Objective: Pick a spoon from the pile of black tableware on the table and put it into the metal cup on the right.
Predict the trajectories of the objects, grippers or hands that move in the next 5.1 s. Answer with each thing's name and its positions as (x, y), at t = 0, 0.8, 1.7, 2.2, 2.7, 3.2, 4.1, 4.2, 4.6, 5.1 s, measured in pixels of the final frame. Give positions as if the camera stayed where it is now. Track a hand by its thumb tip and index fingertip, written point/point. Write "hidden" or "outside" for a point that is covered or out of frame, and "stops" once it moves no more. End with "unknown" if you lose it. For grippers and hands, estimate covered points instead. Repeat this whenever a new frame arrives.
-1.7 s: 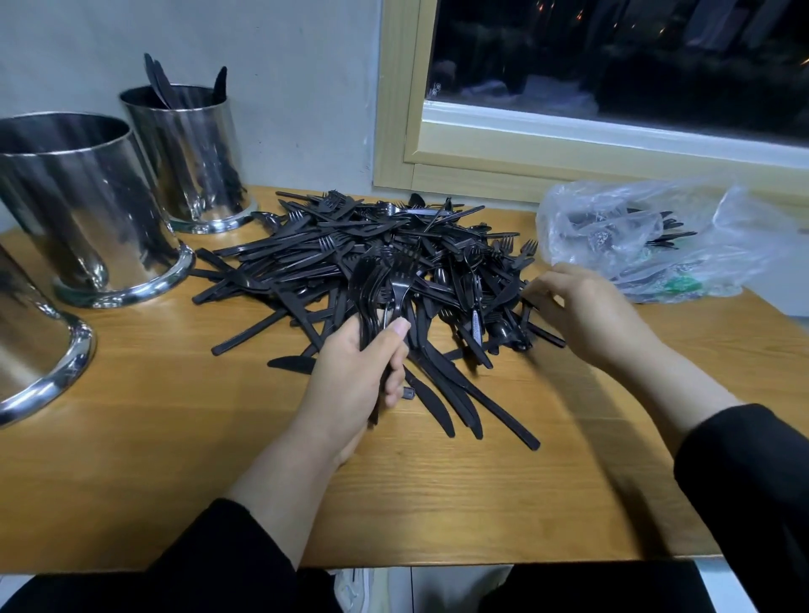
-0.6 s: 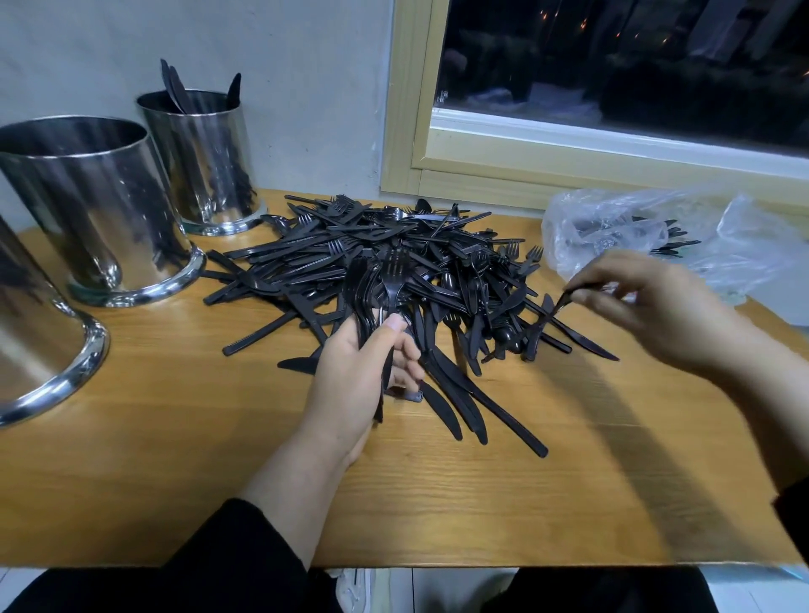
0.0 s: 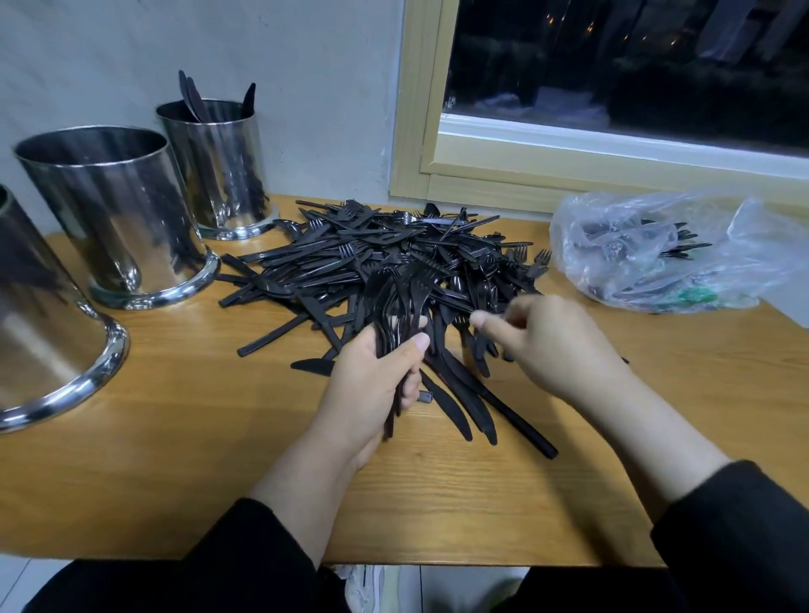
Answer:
bunch of black plastic forks: (396, 322) (361, 314) (288, 331) (267, 334) (227, 307) outside hidden hidden hidden hidden
black plastic fork: (487, 331) (494, 366) hidden hidden hidden hidden hidden hidden hidden hidden
black plastic knife: (320, 319) (320, 319) (320, 319) (320, 319) (320, 319) (320, 319) (320, 319) (320, 319) (320, 319) (337, 325)
left hand: (423, 337)/(423, 341) (389, 314)/(398, 346) (324, 321)/(326, 353) (304, 349)/(295, 367) (263, 351)/(267, 364) outside (193, 244)/(231, 222) (298, 337)/(314, 302) (372, 391)/(376, 368) (349, 355)/(339, 327)
right hand: (472, 312)/(507, 344) (524, 371)/(554, 422) (328, 403)/(330, 427) (305, 381)/(332, 317) (200, 288)/(208, 291) outside (306, 214)/(304, 219) (389, 295)/(392, 307) (470, 412)/(481, 382) (480, 422)/(479, 390)

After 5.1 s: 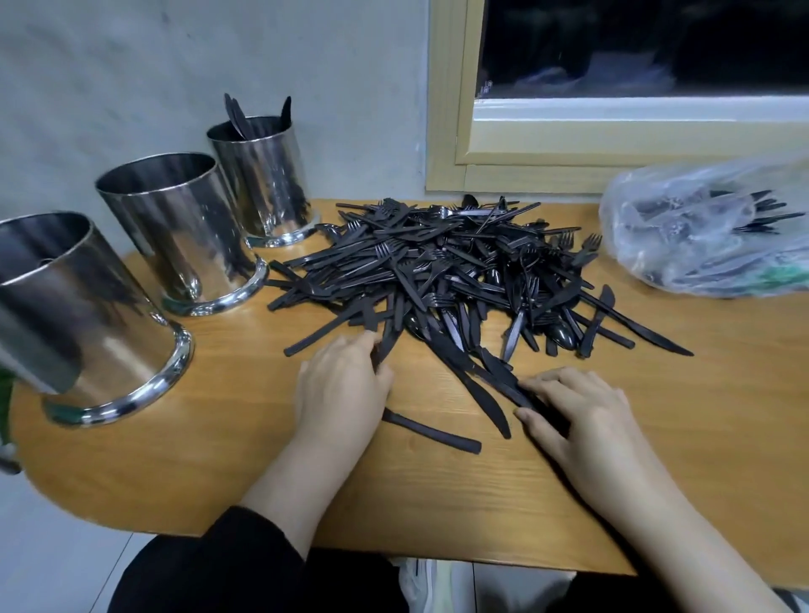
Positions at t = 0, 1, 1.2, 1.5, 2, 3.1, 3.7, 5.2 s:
black plastic knife: (372, 325) (360, 342) (374, 362) (280, 348) (278, 349) hidden hidden hidden
black plastic knife: (516, 388) (499, 341) (392, 379) (262, 365) (260, 352) hidden hidden hidden
black plastic knife: (423, 430) (423, 430) (423, 430) (400, 424) (406, 404) hidden hidden hidden
black plastic knife: (530, 411) (530, 411) (530, 411) (530, 411) (530, 411) (542, 389) hidden hidden
black plastic knife: hidden hidden (522, 395) (522, 395) (522, 395) (522, 395) (522, 395) (513, 376)
bunch of black plastic knives: hidden hidden hidden hidden hidden (373, 352) (357, 356) (386, 340)
left hand: (387, 352)/(376, 325) (371, 399)/(388, 389) (414, 386)/(435, 406) (299, 378)/(331, 393) (316, 381)/(334, 420) (405, 360)/(413, 400) (376, 347)/(409, 383) (401, 353)/(419, 369)
right hand: (520, 420)/(520, 387) (539, 393)/(540, 401) (441, 428)/(436, 427) (419, 443)/(422, 417) (432, 430)/(437, 437) (560, 417)/(567, 418) (473, 415)/(495, 392) (560, 398)/(558, 398)

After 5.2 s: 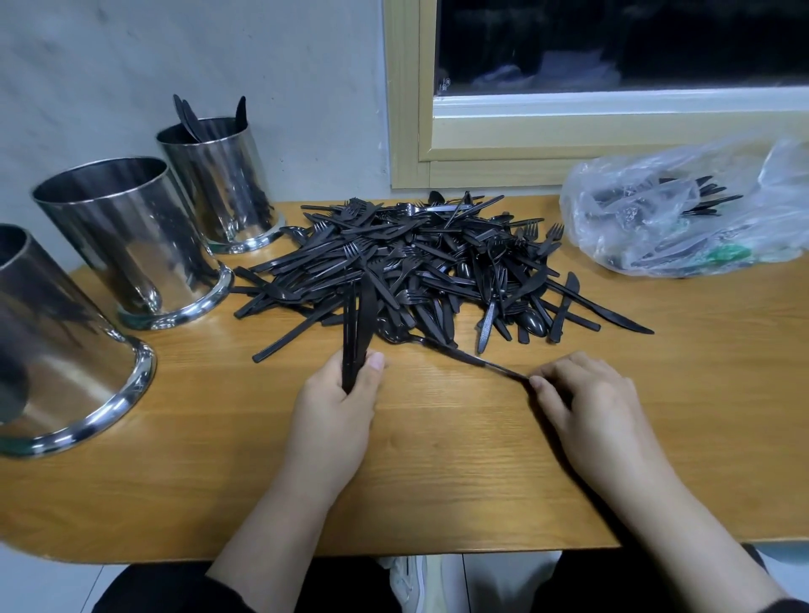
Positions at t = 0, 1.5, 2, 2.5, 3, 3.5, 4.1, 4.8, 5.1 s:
bunch of black plastic knives: (358, 339) (480, 303) (475, 304) (479, 296) (478, 293) (476, 294) (459, 297) (447, 309) (443, 303)
black plastic knife: (598, 310) (587, 303) (575, 337) hidden hidden hidden hidden hidden hidden
black plastic knife: (564, 307) (564, 307) (564, 307) (567, 296) (562, 298) (584, 297) (504, 311) hidden hidden
left hand: (373, 351)/(393, 366) (505, 322)/(507, 343) (499, 316)/(523, 315) (496, 315)/(501, 346) (494, 312)/(501, 342) (491, 312)/(495, 348) (496, 318)/(504, 327) (476, 307)/(483, 310) (471, 308)/(487, 305)
right hand: (533, 383)/(531, 384) (616, 319)/(621, 318) (620, 332)/(625, 335) (547, 296)/(567, 300) (556, 313)/(561, 295) (601, 315)/(597, 313) (524, 341)/(509, 328) (535, 301)/(537, 278) (536, 288)/(525, 294)

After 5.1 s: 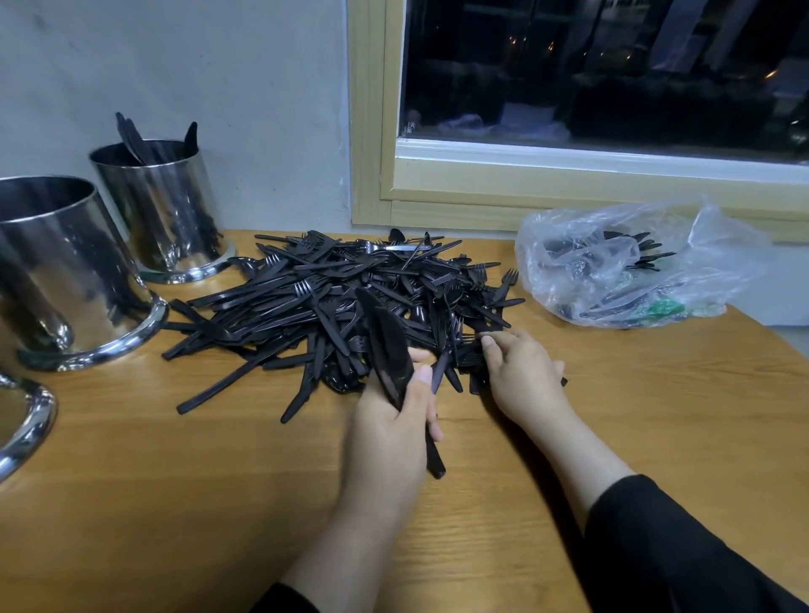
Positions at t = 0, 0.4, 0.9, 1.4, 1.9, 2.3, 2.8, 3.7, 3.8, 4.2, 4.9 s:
bunch of black plastic knives: (392, 358) (412, 354) (404, 352) (395, 349) (409, 357) (398, 358) (389, 351) (264, 359) (240, 357) (305, 365) (316, 364)
black plastic knife: hidden hidden (467, 352) (498, 358) (452, 380) hidden hidden hidden hidden hidden hidden
left hand: (421, 363)/(437, 362) (439, 371)/(438, 416) (429, 364)/(430, 408) (423, 359)/(427, 412) (437, 371)/(458, 365) (431, 368)/(438, 393) (427, 364)/(430, 379) (308, 351)/(344, 370) (292, 352)/(314, 367) (343, 387)/(346, 382) (342, 387)/(349, 393)
right hand: (490, 337)/(479, 341) (480, 331)/(472, 328) (476, 324)/(465, 328) (499, 317)/(490, 315) (462, 363)/(475, 349) (528, 357)/(539, 338) (544, 377)/(549, 386) (446, 400)/(442, 401) (461, 389)/(465, 389) (460, 376)/(476, 370) (481, 372)/(476, 373)

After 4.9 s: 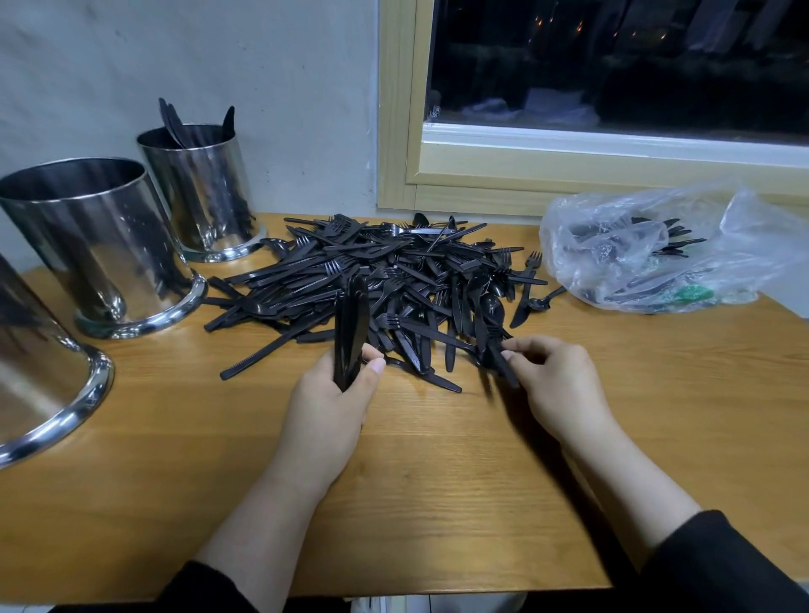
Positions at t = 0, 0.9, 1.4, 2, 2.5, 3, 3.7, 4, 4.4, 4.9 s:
bunch of black plastic knives: (350, 335) (352, 345) (373, 352) (356, 340) (348, 337) (366, 344) (359, 342) (357, 341) (355, 336) (379, 347)
black plastic fork: (498, 358) (515, 348) (439, 347) (404, 330) (401, 330) hidden hidden hidden hidden hidden
black plastic fork: hidden hidden hidden (473, 340) (438, 352) (423, 341) hidden hidden hidden hidden
black plastic fork: hidden (459, 360) (459, 360) (459, 360) (459, 360) (459, 360) (459, 360) (458, 355) (415, 356) (401, 342)
left hand: (373, 357)/(381, 363) (379, 354)/(382, 391) (399, 378)/(391, 420) (376, 357)/(385, 354) (372, 356)/(386, 371) (391, 368)/(405, 377) (383, 365)/(387, 398) (381, 361)/(386, 392) (377, 362)/(383, 381) (396, 373)/(404, 379)
right hand: (505, 349)/(500, 351) (581, 300)/(570, 301) (494, 297)/(482, 297) (494, 321)/(500, 297) (483, 298)/(474, 282) (453, 299)/(465, 309) (480, 338)/(492, 319) (469, 306)/(482, 288) (466, 293)/(465, 294) (450, 291)/(460, 292)

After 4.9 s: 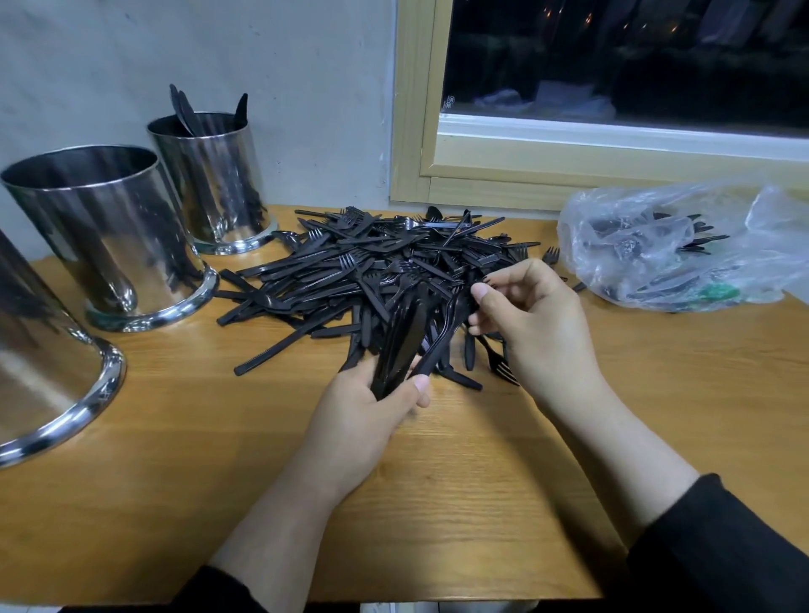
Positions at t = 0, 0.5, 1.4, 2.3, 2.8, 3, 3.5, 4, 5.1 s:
bunch of black plastic knives: (401, 344) (380, 336) (350, 330) (373, 334) (371, 333) (369, 332) (365, 333) (365, 332) (376, 329)
black plastic fork: hidden hidden hidden (508, 338) (504, 338) (502, 339) (512, 333) (441, 333) hidden
bunch of black plastic forks: (436, 336) (424, 326) (405, 318) (422, 323) (426, 322) (424, 321) (412, 311) (415, 322) (435, 324)
left hand: (419, 371)/(427, 378) (401, 361)/(400, 394) (374, 348)/(389, 345) (398, 359)/(411, 389) (399, 358)/(412, 387) (398, 359)/(411, 387) (388, 350)/(402, 365) (385, 351)/(395, 359) (409, 368)/(417, 399)
right hand: (475, 287)/(487, 288) (506, 374)/(503, 356) (521, 285)/(516, 299) (521, 322)/(518, 308) (498, 346)/(500, 333) (495, 343)/(496, 331) (555, 332)/(551, 330) (506, 307)/(495, 294) (454, 281)/(442, 279)

